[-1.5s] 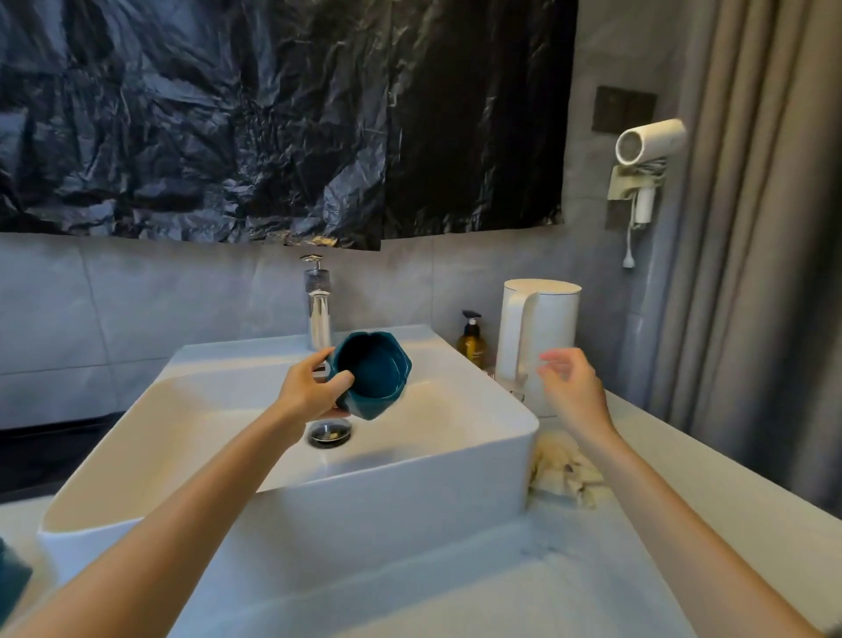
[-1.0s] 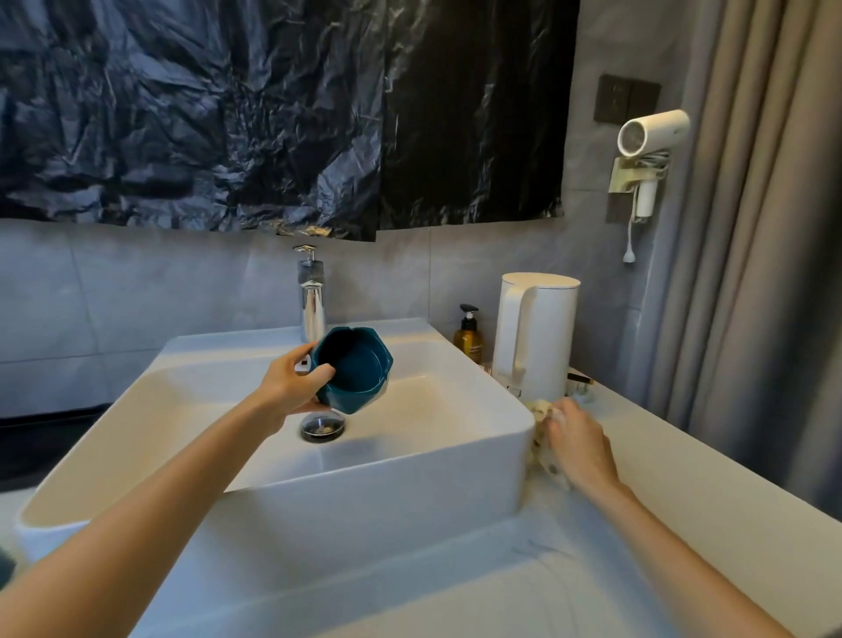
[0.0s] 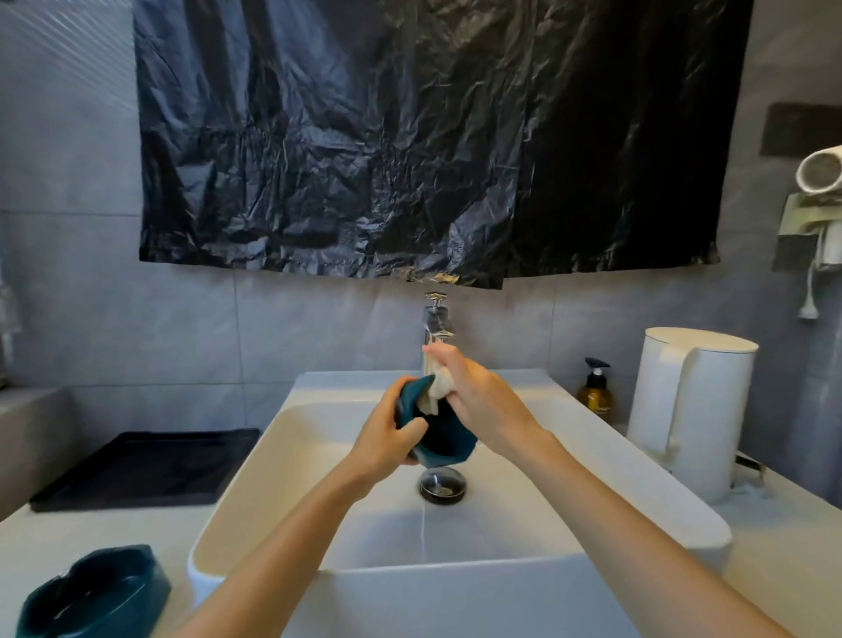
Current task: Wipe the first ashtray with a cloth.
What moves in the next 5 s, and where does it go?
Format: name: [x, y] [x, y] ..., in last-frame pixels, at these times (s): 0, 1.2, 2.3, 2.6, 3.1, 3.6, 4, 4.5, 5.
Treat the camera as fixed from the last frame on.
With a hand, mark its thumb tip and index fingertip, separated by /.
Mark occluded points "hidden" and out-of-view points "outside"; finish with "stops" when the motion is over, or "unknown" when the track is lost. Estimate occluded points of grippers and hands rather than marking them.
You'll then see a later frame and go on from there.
small teal faceted ashtray: [435, 426] [417, 402] [415, 409] [420, 408] [419, 411] [408, 398] [411, 399] stops
cream polka-dot cloth: [438, 381] [452, 400] [436, 394] [434, 399] [423, 415] [418, 394] [412, 414] [412, 419] [438, 389]
left hand: [419, 418]/[427, 382] [397, 397]/[398, 368] [414, 388]/[414, 392] [424, 389]/[426, 382] [420, 392]/[423, 386] [406, 383]/[403, 374] [404, 387]/[400, 376] [403, 388]/[402, 376] [407, 390]/[407, 380]
right hand: [449, 386]/[428, 348] [441, 378]/[465, 362] [448, 392]/[444, 376] [425, 393]/[427, 375] [417, 405]/[421, 393] [431, 410]/[430, 383] [421, 403]/[417, 417] [424, 409]/[400, 424] [426, 413]/[396, 403]

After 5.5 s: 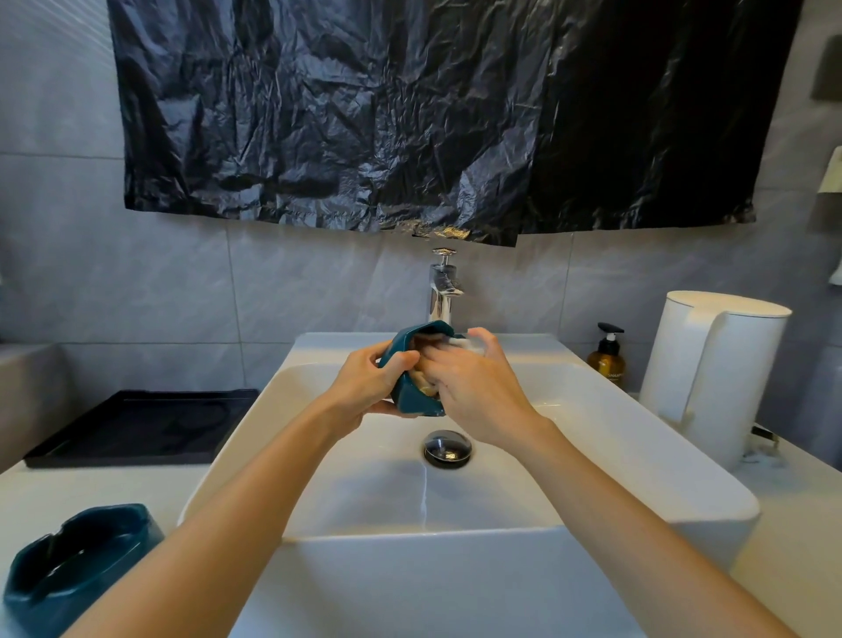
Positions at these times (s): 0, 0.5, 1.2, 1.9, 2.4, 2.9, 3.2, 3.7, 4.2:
small teal faceted ashtray: [417, 370] [419, 365] [412, 360] [416, 360] [419, 363] [437, 383] [423, 393] [426, 379] [434, 381]
cream polka-dot cloth: [428, 375] [447, 354] [437, 356] [449, 346] [421, 381] [497, 332] [430, 356] [455, 356] [468, 355]
left hand: [415, 351]/[414, 346] [410, 349]/[413, 345] [406, 345]/[403, 335] [412, 348]/[411, 332] [410, 348]/[411, 338] [424, 366]/[429, 352] [425, 373]/[428, 353] [424, 368]/[428, 341] [430, 369]/[436, 342]
right hand: [431, 374]/[407, 365] [430, 372]/[402, 383] [425, 372]/[412, 390] [432, 374]/[437, 386] [426, 369]/[418, 384] [522, 298]/[513, 288] [434, 361]/[414, 334] [457, 354]/[442, 329] [467, 353]/[458, 335]

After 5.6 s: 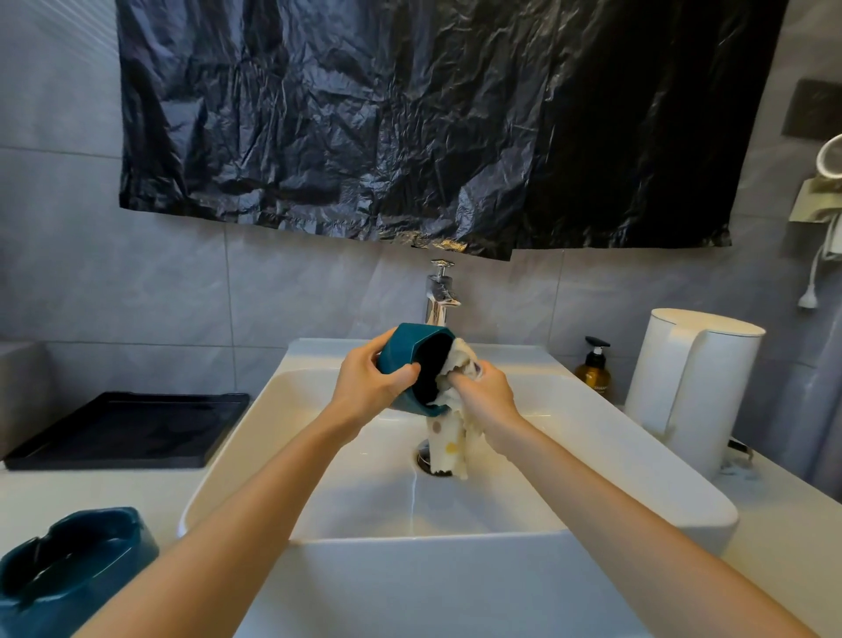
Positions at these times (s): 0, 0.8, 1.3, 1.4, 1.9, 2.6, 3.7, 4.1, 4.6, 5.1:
small teal faceted ashtray: [417, 367] [447, 355] [433, 350] [437, 346] [444, 381] [427, 361] [423, 380] [440, 409] [435, 397] [418, 387]
cream polka-dot cloth: [453, 401] [488, 343] [474, 359] [460, 388] [476, 350] [467, 390] [479, 394] [485, 389] [479, 417] [458, 393]
left hand: [420, 364]/[420, 332] [456, 392]/[445, 327] [432, 382]/[426, 348] [433, 380]/[427, 346] [443, 399]/[438, 370] [427, 375]/[418, 352] [423, 368]/[412, 362] [438, 387]/[430, 389] [439, 385]/[423, 371] [422, 366]/[404, 360]
right hand: [448, 372]/[453, 367] [467, 344]/[489, 298] [466, 345]/[472, 326] [459, 359]/[465, 348] [471, 354]/[472, 331] [462, 365]/[462, 357] [473, 365]/[480, 353] [469, 370]/[475, 363] [453, 377]/[464, 388] [459, 371]/[440, 365]

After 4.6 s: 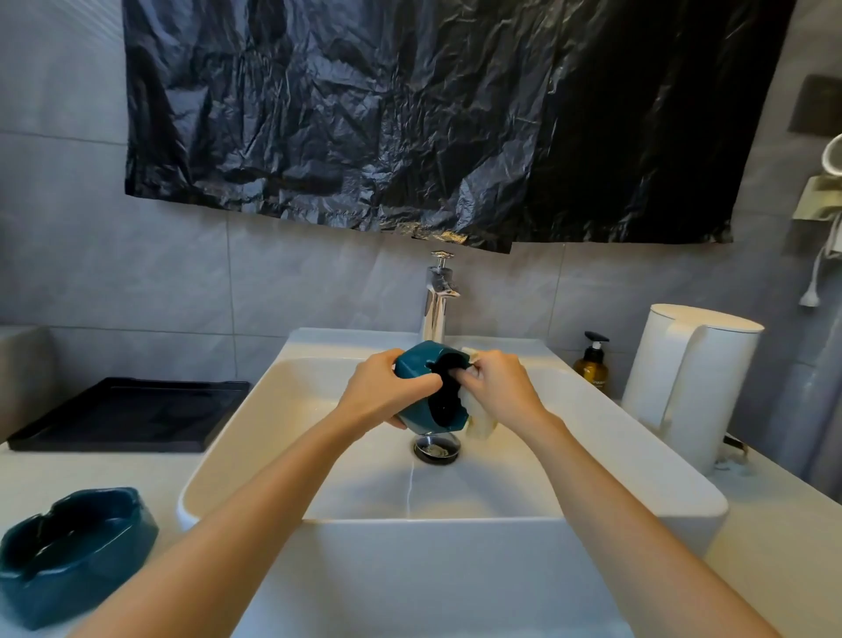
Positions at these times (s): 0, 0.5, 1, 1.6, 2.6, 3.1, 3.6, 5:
small teal faceted ashtray: [433, 387] [416, 377] [421, 384] [411, 340] [424, 331] [441, 352] [419, 373] [412, 342]
cream polka-dot cloth: [476, 408] [455, 383] [455, 403] [431, 383] [429, 388] [465, 388] [453, 365] [412, 412]
left hand: [437, 375]/[422, 361] [420, 356]/[403, 350] [430, 371]/[412, 359] [413, 348]/[399, 330] [423, 359]/[410, 308] [444, 366]/[420, 314] [422, 364]/[421, 333] [412, 346]/[400, 296]
right hand: [451, 367]/[461, 379] [457, 362]/[438, 355] [445, 367]/[443, 381] [439, 356]/[428, 362] [435, 364]/[423, 363] [478, 354]/[472, 362] [448, 348]/[437, 344] [415, 375]/[415, 369]

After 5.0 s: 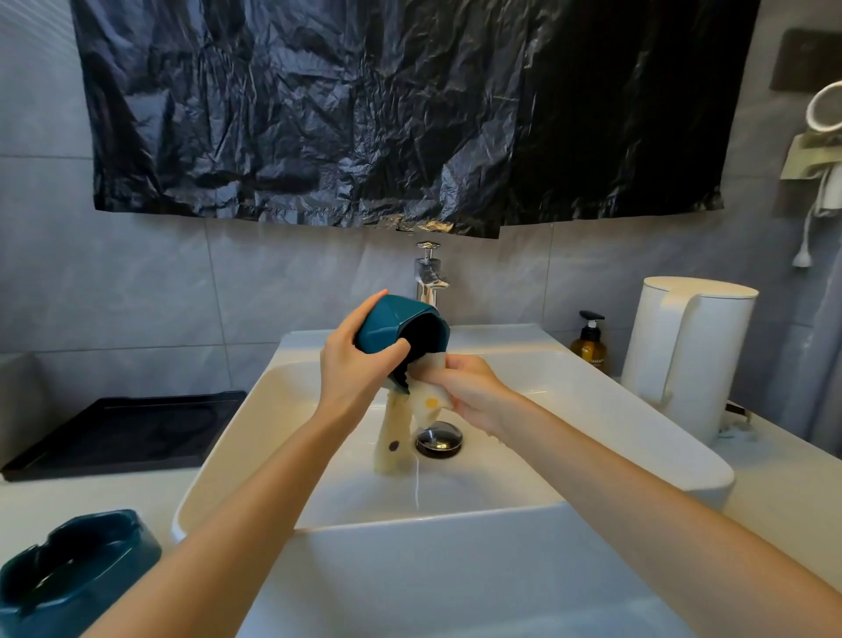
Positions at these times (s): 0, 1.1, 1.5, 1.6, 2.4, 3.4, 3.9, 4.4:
small teal faceted ashtray: [403, 337] [459, 315] [428, 323] [406, 325] [417, 380] [437, 372] [394, 360] [419, 360]
cream polka-dot cloth: [409, 408] [450, 397] [466, 393] [441, 392] [423, 342] [461, 393] [450, 359] [392, 358]
left hand: [403, 341]/[386, 291] [427, 303]/[447, 328] [414, 295]/[423, 306] [398, 296]/[403, 304] [439, 371]/[439, 365] [448, 369]/[454, 353] [402, 334]/[406, 336] [405, 351]/[409, 336]
right hand: [409, 370]/[410, 364] [475, 322]/[489, 303] [422, 358]/[451, 316] [424, 359]/[442, 318] [417, 335]/[418, 293] [450, 306]/[438, 318] [454, 293]/[443, 296] [387, 279]/[375, 308]

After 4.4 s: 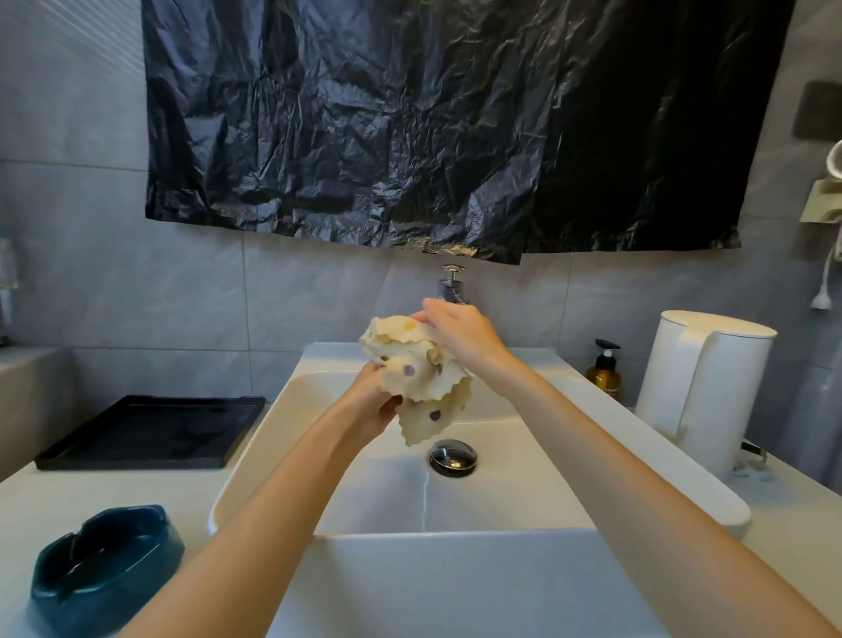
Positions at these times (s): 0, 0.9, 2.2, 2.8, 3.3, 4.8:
small teal faceted ashtray: [442, 379] [485, 382] [482, 363] [473, 363] [477, 379] [433, 349]
cream polka-dot cloth: [417, 375] [440, 374] [456, 403] [462, 346] [452, 322] [419, 401]
left hand: [431, 370]/[435, 356] [434, 357]/[446, 348] [474, 348]/[466, 316] [479, 349]/[464, 324] [477, 364]/[490, 319] [416, 315]/[436, 334]
right hand: [417, 300]/[403, 326] [459, 322]/[453, 342] [485, 315]/[480, 327] [481, 312]/[446, 340] [491, 311]/[438, 335] [419, 338]/[437, 297]

